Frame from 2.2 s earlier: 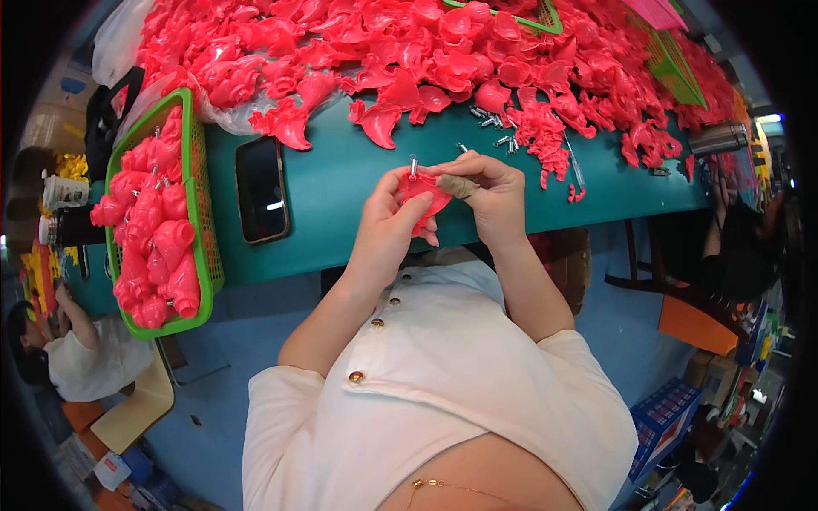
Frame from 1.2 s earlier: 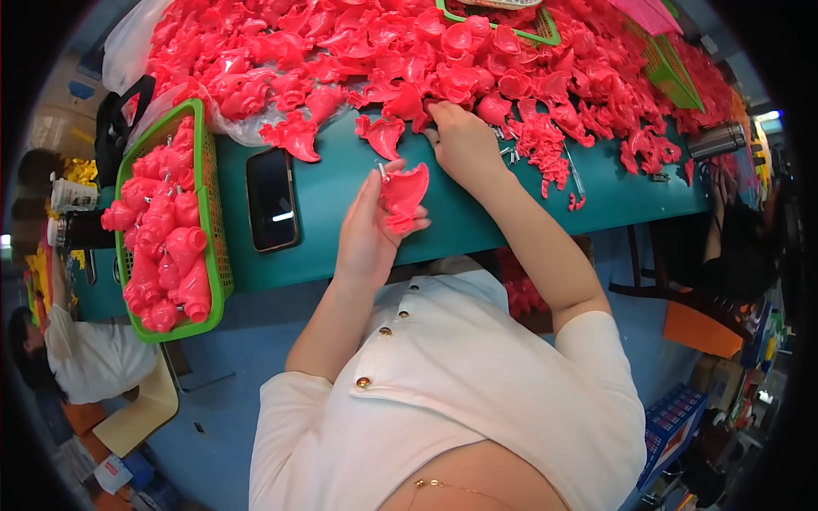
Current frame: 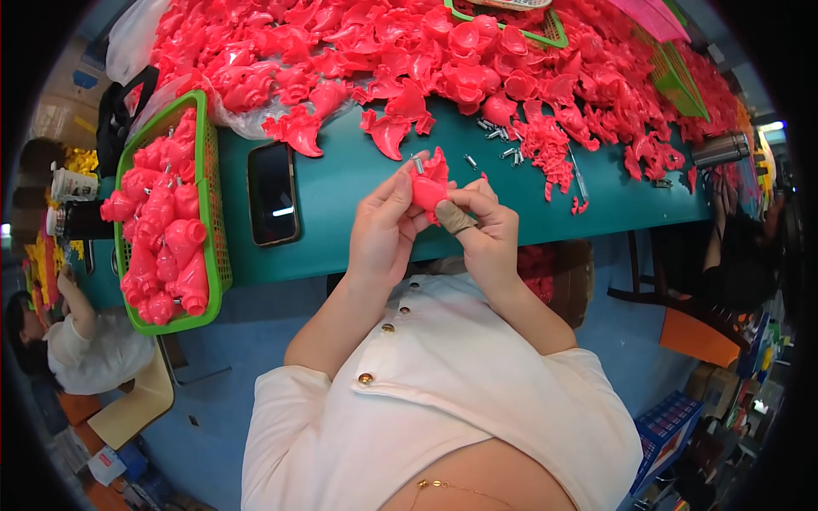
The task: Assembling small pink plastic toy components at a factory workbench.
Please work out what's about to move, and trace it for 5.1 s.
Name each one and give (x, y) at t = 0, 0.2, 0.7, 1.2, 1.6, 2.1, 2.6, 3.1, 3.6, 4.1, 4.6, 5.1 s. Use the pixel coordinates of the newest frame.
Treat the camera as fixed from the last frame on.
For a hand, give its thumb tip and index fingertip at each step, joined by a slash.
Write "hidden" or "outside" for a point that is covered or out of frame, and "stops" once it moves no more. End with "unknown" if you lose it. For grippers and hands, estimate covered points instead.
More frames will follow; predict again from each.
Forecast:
pink toy shell half with metal pin: (435, 172) (445, 169) (433, 185) (437, 193) (433, 189) (446, 194) (445, 188) (431, 197) (428, 182) (433, 185) stops
rounded pink belly piece: (428, 193) (428, 186) (411, 184) (415, 189) (412, 185) (423, 188) (422, 184) (410, 194) (403, 179) (411, 181) (415, 179) (422, 181)
pink toy shell half: hidden hidden hidden hidden hidden (571, 115) (533, 140) (468, 186) (510, 163) (476, 182) (477, 184) (455, 197)
left hand: (401, 171)/(425, 156) (419, 172)/(428, 151) (411, 182)/(432, 180) (409, 189)/(432, 186) (406, 185)/(432, 182) (417, 186)/(441, 184) (410, 184)/(437, 174) (389, 191)/(434, 179) (405, 187)/(427, 171) (418, 189)/(426, 165) (427, 188)/(429, 162) (437, 193)/(436, 160)
right hand: (434, 210)/(437, 200) (431, 212)/(435, 198) (555, 136)/(558, 131) (545, 91)/(552, 82) (584, 138)/(594, 115) (576, 113)/(576, 99) (539, 135)/(535, 121) (486, 242)/(463, 148) (509, 211)/(512, 125) (463, 234)/(478, 147) (464, 237)/(481, 148) (454, 234)/(457, 160)

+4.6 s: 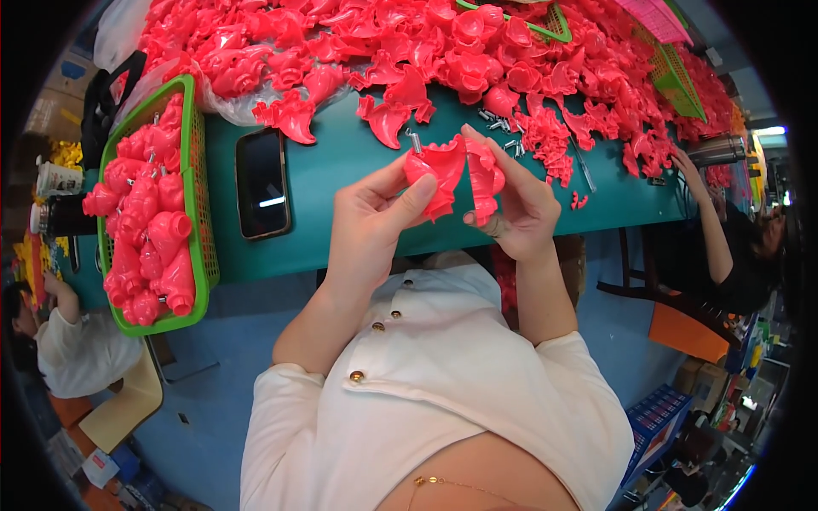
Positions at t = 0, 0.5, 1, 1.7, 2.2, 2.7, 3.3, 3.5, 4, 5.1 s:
pink toy shell half with metal pin: (440, 176) (438, 176) (451, 167) (459, 175) (459, 173) (454, 174) (462, 174) (462, 170) (465, 169) (466, 176)
rounded pink belly piece: (417, 169) (424, 171) (430, 161) (437, 163) (439, 164) (442, 164) (453, 167) (443, 162) (445, 160) (456, 169)
pink toy shell half: (483, 176) (460, 189) (507, 173) (508, 181) (502, 182) (478, 187) (483, 182) (507, 175) (509, 179) (491, 179)
left hand: (430, 179)/(432, 152) (441, 184)/(438, 150) (449, 180)/(441, 144) (450, 177)/(449, 146) (455, 178)/(452, 145) (464, 180)/(458, 146) (468, 186)/(457, 149) (461, 177)/(456, 144) (462, 175)/(457, 144) (477, 185)/(465, 146)
right hand: (468, 232)/(488, 139) (457, 228)/(463, 150) (481, 225)/(506, 145) (489, 235)/(516, 141) (488, 229)/(507, 144) (468, 228)/(481, 147) (472, 208)/(490, 154) (527, 191)/(513, 143) (526, 201)/(520, 146) (493, 200)/(498, 148)

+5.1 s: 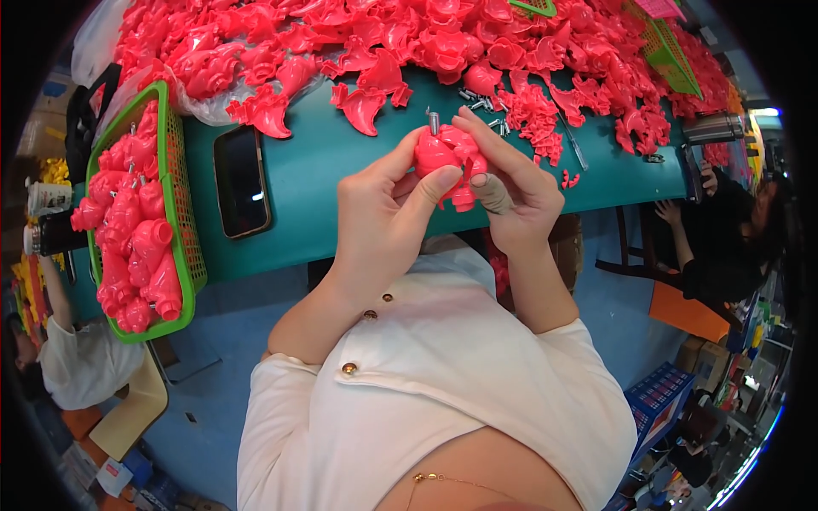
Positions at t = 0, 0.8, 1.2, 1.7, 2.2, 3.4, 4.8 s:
pink toy shell half with metal pin: (442, 160) (433, 172) (418, 185) (413, 202) (417, 191) (398, 201) hidden
pink toy shell half: (468, 162) (451, 173) (436, 179) (427, 203) (428, 196) (414, 197) hidden
left hand: (453, 169)/(441, 129) (462, 199)/(433, 140) (430, 217)/(415, 151) (410, 218)/(410, 175) (425, 216)/(403, 162) (403, 213)/(396, 175) (359, 109)/(343, 74)
right hand: (471, 184)/(474, 128) (458, 188)/(456, 142) (428, 197)/(429, 149) (402, 219)/(409, 186) (446, 197)/(437, 165) (400, 213)/(401, 177) (436, 152)/(442, 143)

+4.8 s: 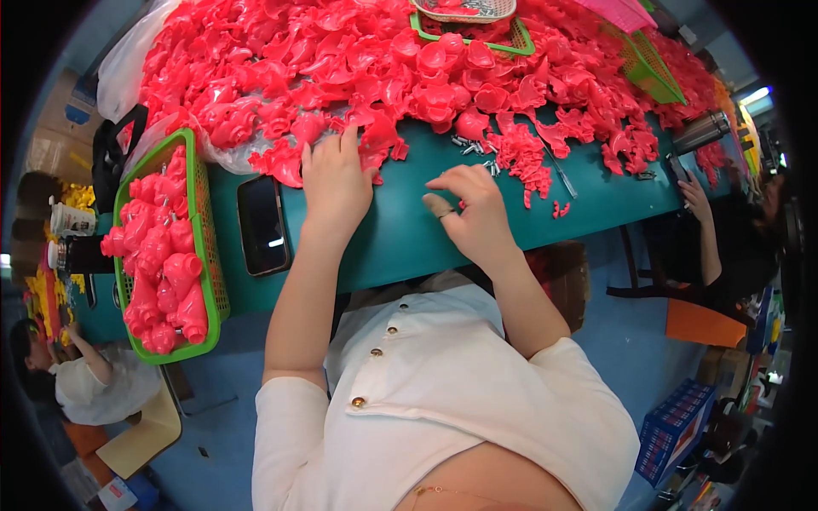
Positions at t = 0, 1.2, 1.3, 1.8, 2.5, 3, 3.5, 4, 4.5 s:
pink toy shell half with pointed tail: (371, 164) (435, 249) (436, 249) (436, 242) (439, 245) (439, 250) (397, 227) (387, 210) (402, 222)
small metal spring pin: hidden (422, 220) (427, 219) (429, 212) (429, 218) (426, 225) (383, 196) (363, 186) (381, 193)
tiny curved pink piece: (463, 199) (463, 199) (463, 199) (463, 199) (463, 199) (463, 199) (463, 199) (454, 197) (433, 182)
left hand: (368, 162)/(352, 131) (425, 228)/(437, 220) (427, 227)/(436, 217) (422, 220)/(436, 217) (427, 226)/(436, 215) (425, 233)/(435, 224) (382, 211)/(393, 202) (383, 194)/(383, 188) (406, 212)/(403, 193)
right hand: (436, 197)/(441, 189) (434, 222)/(430, 213) (439, 221)/(434, 213) (436, 205)/(431, 196) (440, 204)/(432, 197) (436, 213)/(428, 210) (471, 171)/(471, 167) (454, 209)/(459, 197) (443, 181)/(437, 163)

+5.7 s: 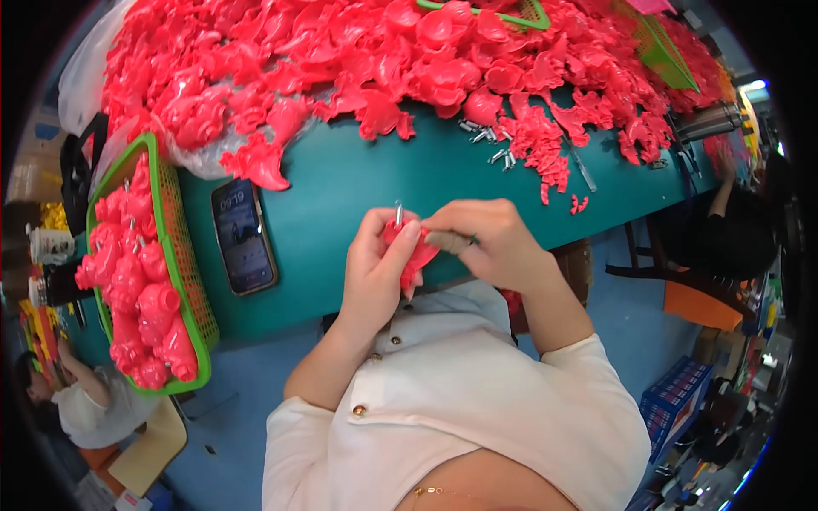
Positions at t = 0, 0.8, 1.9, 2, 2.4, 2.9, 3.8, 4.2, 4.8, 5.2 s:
pink toy shell half with pointed tail: (413, 249) (404, 237) (413, 244) (413, 240) (417, 222) (409, 206) (412, 195) (416, 193) (420, 192) (424, 193)
small metal spring pin: (399, 215) (389, 201) (399, 209) (397, 206) (393, 192) (382, 185) (395, 184) (402, 188) stops
tiny curved pink piece: (424, 231) (413, 218) hidden hidden hidden hidden hidden hidden hidden hidden
rounded pink belly piece: (482, 107) (482, 107) (482, 107) (482, 107) (475, 110) (467, 167) (421, 219) stops
left hand: (409, 225)/(410, 225) (401, 206)/(405, 212) (409, 213)/(409, 218) (413, 213)/(413, 217) (377, 200)/(409, 193) (369, 195)/(402, 179) (379, 197)/(403, 180) (386, 198)/(408, 183) stops
right hand: (431, 242)/(429, 230) (426, 222)/(424, 206) (425, 227)/(426, 216) (426, 228)/(426, 215) (479, 116)/(494, 99) (476, 163)/(470, 152) (430, 237)/(425, 193) (426, 236)/(428, 199) stops

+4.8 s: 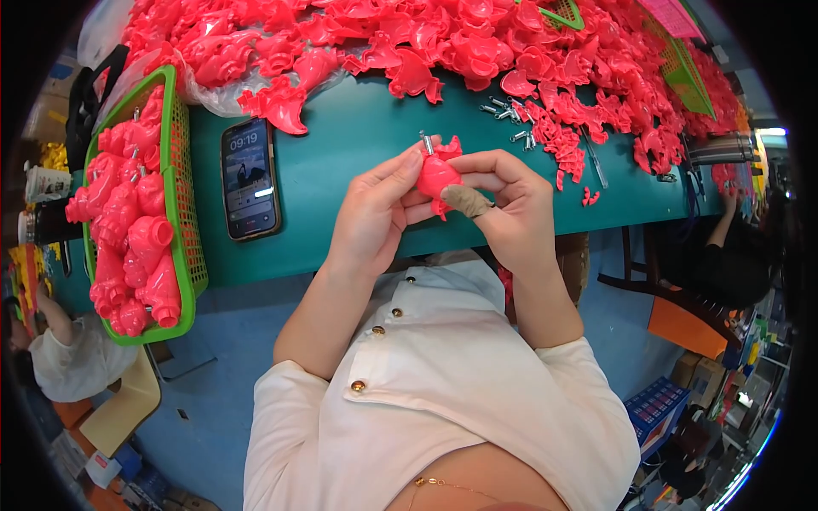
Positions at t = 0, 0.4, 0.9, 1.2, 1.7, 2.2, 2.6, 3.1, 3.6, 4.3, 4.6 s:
pink toy shell half with pointed tail: (445, 153) (449, 155) (454, 157) (461, 157) (434, 177) (442, 174) (437, 184) (415, 168) (419, 171) (432, 168) (437, 169)
small metal spring pin: (428, 144) (431, 143) (436, 151) (438, 148) (413, 146) (422, 139) (414, 143) (390, 134) (392, 136) (407, 131) (414, 131)
rounded pink belly piece: (438, 178) (442, 177) (443, 183) (444, 174) (416, 170) (421, 166) (410, 172) (390, 159) (393, 164) (411, 159) (417, 157)
pink toy shell half: hidden hidden hidden hidden hidden (586, 80) (542, 174) (483, 184) (506, 159) (474, 172) (472, 171)
left hand: (409, 153)/(434, 144) (411, 150)/(438, 146) (417, 153)/(441, 148) (436, 165)/(446, 146) (399, 163)/(430, 161) (398, 157)/(442, 162) (396, 171)/(439, 167) (372, 154)/(408, 153) (379, 157)/(414, 158) (403, 156)/(425, 145) (414, 156)/(431, 142)
right hand: (445, 195)/(452, 164) (448, 193)/(458, 165) (445, 200)/(455, 176) (448, 195)/(457, 172) (592, 95)/(599, 84) (580, 70)/(583, 62) (549, 137)/(535, 136) (493, 224)/(482, 163) (512, 211)/(509, 134) (466, 224)/(479, 137) (463, 223)/(477, 138)

